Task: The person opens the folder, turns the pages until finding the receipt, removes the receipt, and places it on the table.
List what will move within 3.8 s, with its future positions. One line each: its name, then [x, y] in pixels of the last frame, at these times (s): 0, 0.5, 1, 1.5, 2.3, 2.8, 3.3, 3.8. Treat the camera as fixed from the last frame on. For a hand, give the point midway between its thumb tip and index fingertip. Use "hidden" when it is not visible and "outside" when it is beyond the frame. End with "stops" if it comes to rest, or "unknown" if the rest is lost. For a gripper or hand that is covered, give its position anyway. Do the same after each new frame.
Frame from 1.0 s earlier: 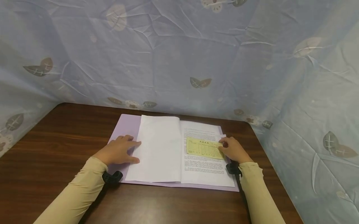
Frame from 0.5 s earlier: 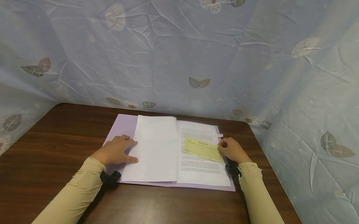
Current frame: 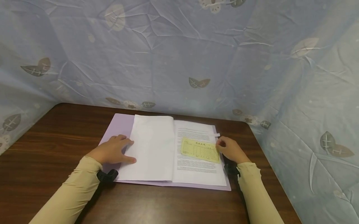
yellow paper receipt: [200, 150] [200, 150] [201, 152] [202, 152] [225, 152] [240, 155] stops
right hand: [216, 146] [215, 144] [213, 146] [214, 145] [236, 144] [249, 146] stops

